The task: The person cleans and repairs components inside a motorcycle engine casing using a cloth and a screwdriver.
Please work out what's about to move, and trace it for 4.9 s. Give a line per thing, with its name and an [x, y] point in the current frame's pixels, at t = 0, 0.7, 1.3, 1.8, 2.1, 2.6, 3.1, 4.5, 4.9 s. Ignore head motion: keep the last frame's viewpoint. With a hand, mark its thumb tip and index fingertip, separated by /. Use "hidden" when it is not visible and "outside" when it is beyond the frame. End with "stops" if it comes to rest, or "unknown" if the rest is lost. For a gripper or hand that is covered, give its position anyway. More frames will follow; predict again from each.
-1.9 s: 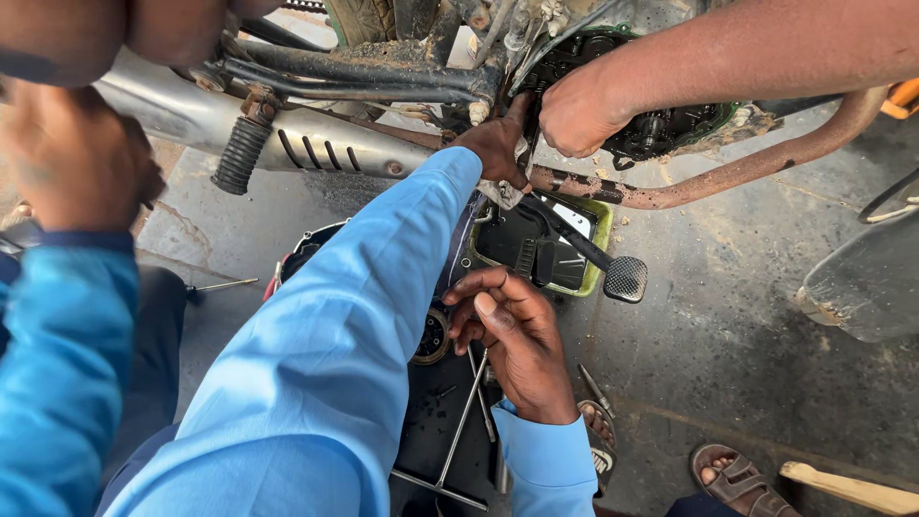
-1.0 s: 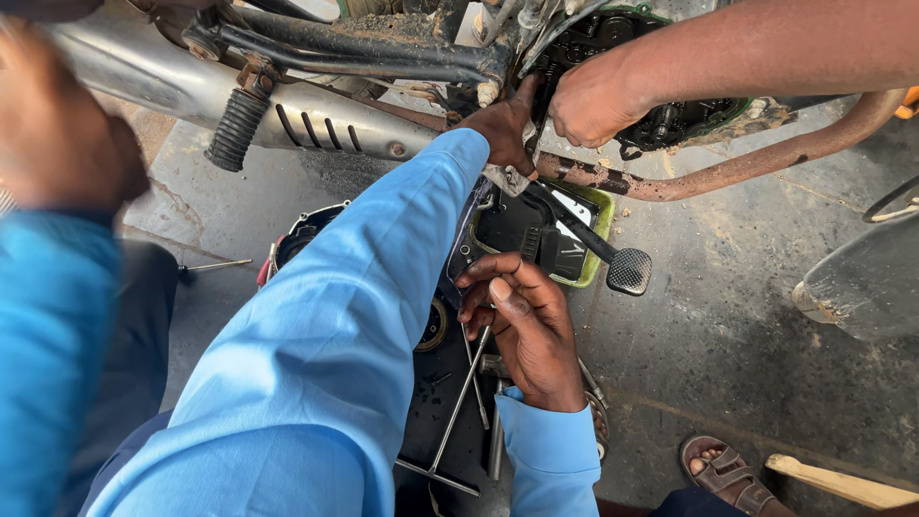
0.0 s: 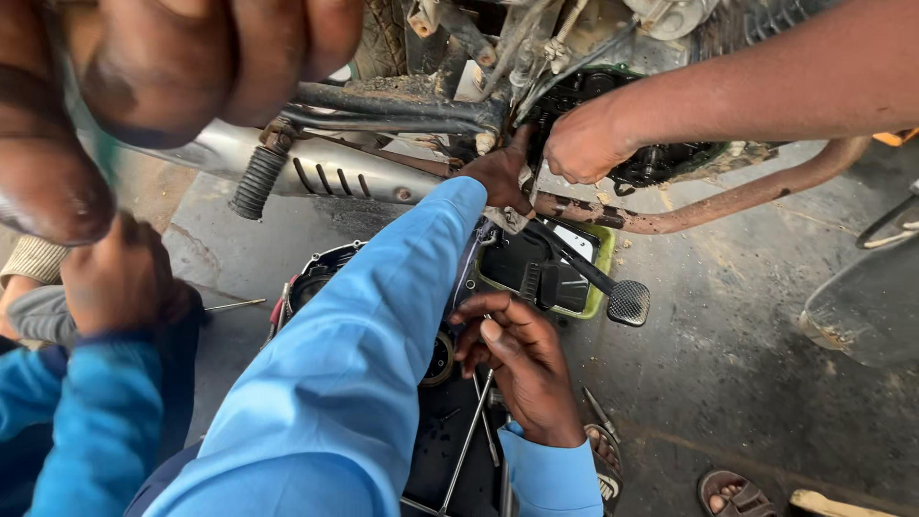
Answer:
dirty white cloth: [510, 217] [514, 217] [514, 220] [511, 232] [507, 229] [517, 225] [514, 228] [558, 218] [553, 246]
left hand: [528, 217]/[520, 124] [534, 215]/[525, 121] [533, 216]/[526, 122] [531, 216]/[527, 123] [537, 217]/[526, 128] [540, 164]/[515, 175] [541, 165]/[512, 165] [533, 169]/[531, 200] [549, 271]/[545, 263]
right hand: [492, 325]/[467, 310] [503, 315]/[479, 301] [494, 317]/[474, 309] [492, 319]/[471, 313] [496, 318]/[475, 312] [506, 314]/[482, 304] [508, 311]/[487, 299] [561, 307]/[547, 292] [544, 306]/[553, 279]

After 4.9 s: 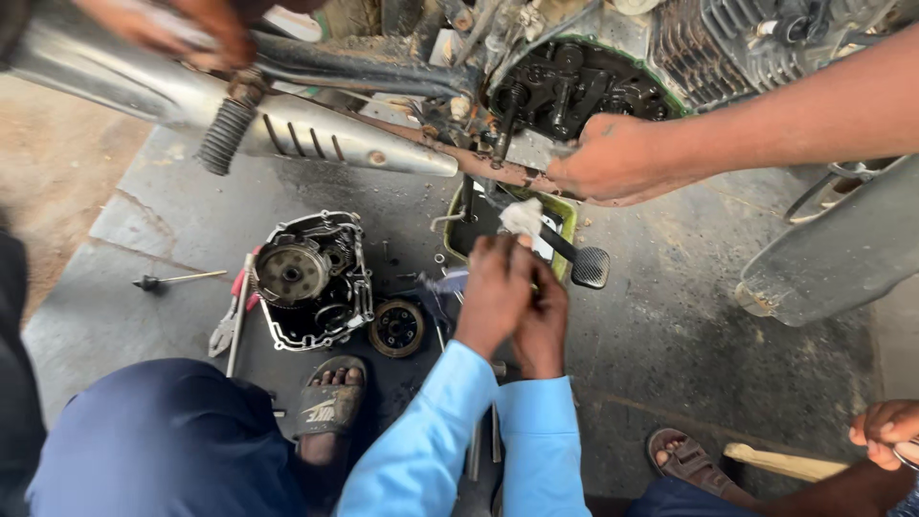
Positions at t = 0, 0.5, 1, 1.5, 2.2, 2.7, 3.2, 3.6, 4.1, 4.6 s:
dirty white cloth: [521, 220] [511, 251] [543, 235] [522, 216] [501, 196] [506, 201] [513, 195] [515, 218] [508, 221] hidden
left hand: [517, 245]/[512, 237] [514, 255]/[492, 249] [531, 263]/[520, 212] [495, 164]/[474, 160] [490, 157]/[481, 168] [493, 158]/[487, 177] [501, 168]/[493, 169] [528, 173]/[516, 163] [528, 169]/[519, 144] [516, 170]/[499, 133]
right hand: [510, 279]/[520, 252] [511, 278]/[504, 262] [513, 279]/[523, 279] [544, 285]/[541, 280] [536, 274]/[532, 270] [522, 279]/[517, 275] [498, 292]/[492, 285] [510, 300]/[503, 295] [502, 298]/[495, 294] [503, 304]/[500, 293]

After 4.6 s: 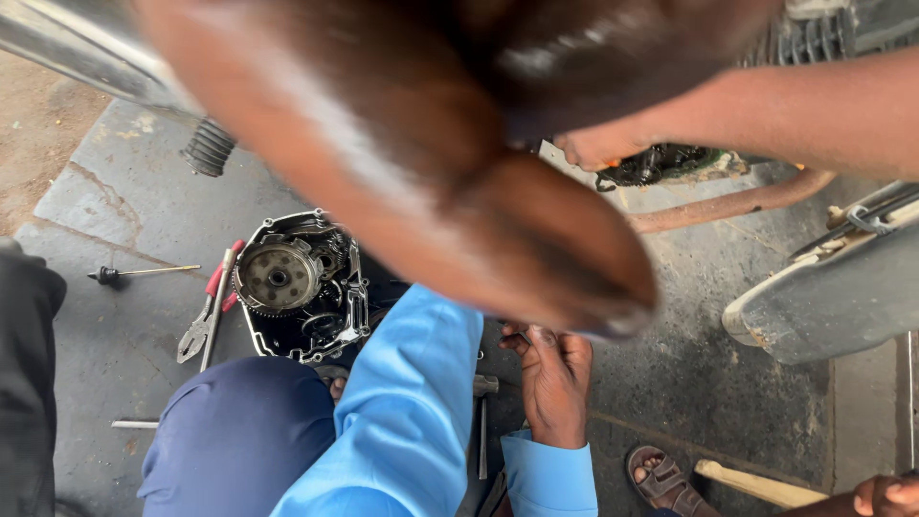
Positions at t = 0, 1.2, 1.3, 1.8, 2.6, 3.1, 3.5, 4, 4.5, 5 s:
dirty white cloth: hidden [535, 205] [540, 195] [534, 197] [527, 199] [511, 186] [497, 191] [498, 186] [502, 182] [497, 190]
long green-handled screwdriver: hidden [105, 284] [105, 284] [105, 284] [756, 327] [656, 288] [670, 266] [624, 245] [601, 226] [590, 229]
left hand: [545, 177]/[531, 135] [177, 276]/[288, 255] [38, 351]/[163, 309] [7, 395]/[96, 357] [552, 172]/[531, 113] [532, 164]/[513, 111] [513, 171]/[504, 116] [522, 162]/[517, 116] [524, 163]/[533, 159] [521, 170]/[524, 139]
right hand: [535, 321]/[533, 309] [506, 309]/[501, 295] [495, 307]/[494, 295] [227, 340]/[192, 229] [686, 304]/[666, 289] [662, 310]/[655, 284] [665, 317]/[658, 285] [640, 291]/[638, 259] [627, 286]/[622, 260] [617, 282]/[610, 262]

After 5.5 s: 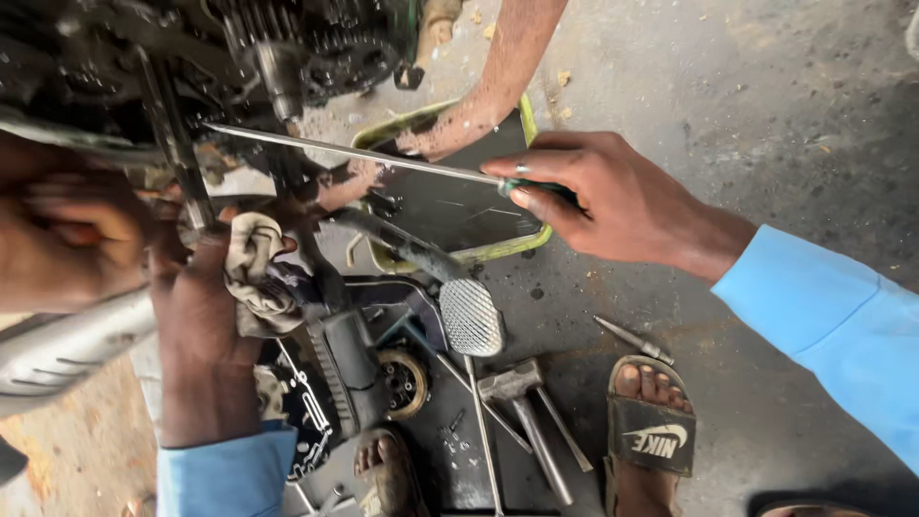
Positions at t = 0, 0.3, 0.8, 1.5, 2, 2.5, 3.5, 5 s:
dirty white cloth: [258, 270] [284, 255] [276, 254] [286, 251] [298, 247] [307, 241] [309, 244] [302, 240]
long green-handled screwdriver: [409, 162] [423, 157] [423, 147] [427, 125] [440, 125] [449, 126] [455, 104] [446, 47]
left hand: [222, 219]/[203, 191] [109, 132]/[142, 144] [249, 195]/[182, 118] [258, 202]/[171, 122] [272, 193]/[190, 124] [277, 190]/[187, 122] [284, 192]/[202, 122] [279, 190]/[194, 122]
right hand: [520, 195]/[490, 169] [531, 196]/[498, 170] [528, 182]/[492, 156] [535, 167]/[507, 134] [539, 164]/[511, 129] [549, 165]/[523, 128] [559, 145]/[539, 106] [565, 73]/[558, 24]

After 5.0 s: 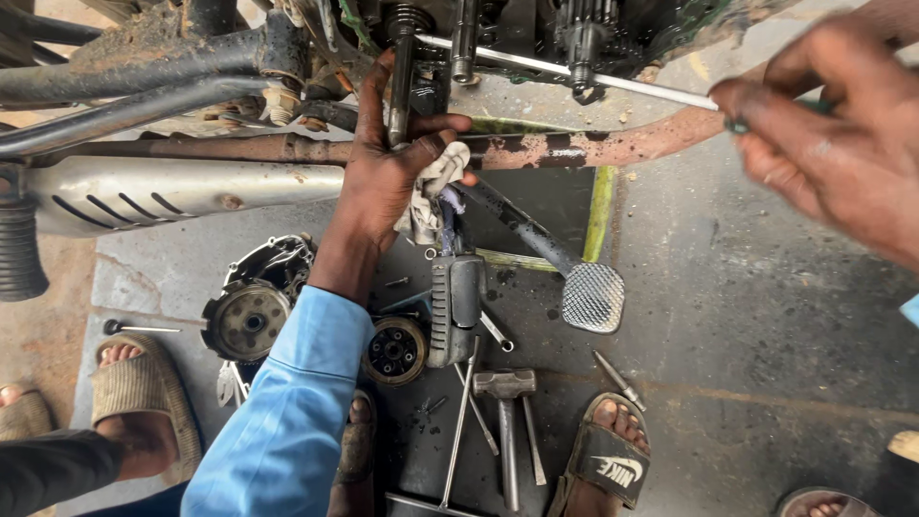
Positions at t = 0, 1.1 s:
long green-handled screwdriver: [646, 89] [663, 104]
right hand: [738, 143]/[740, 108] [767, 168]/[745, 122]

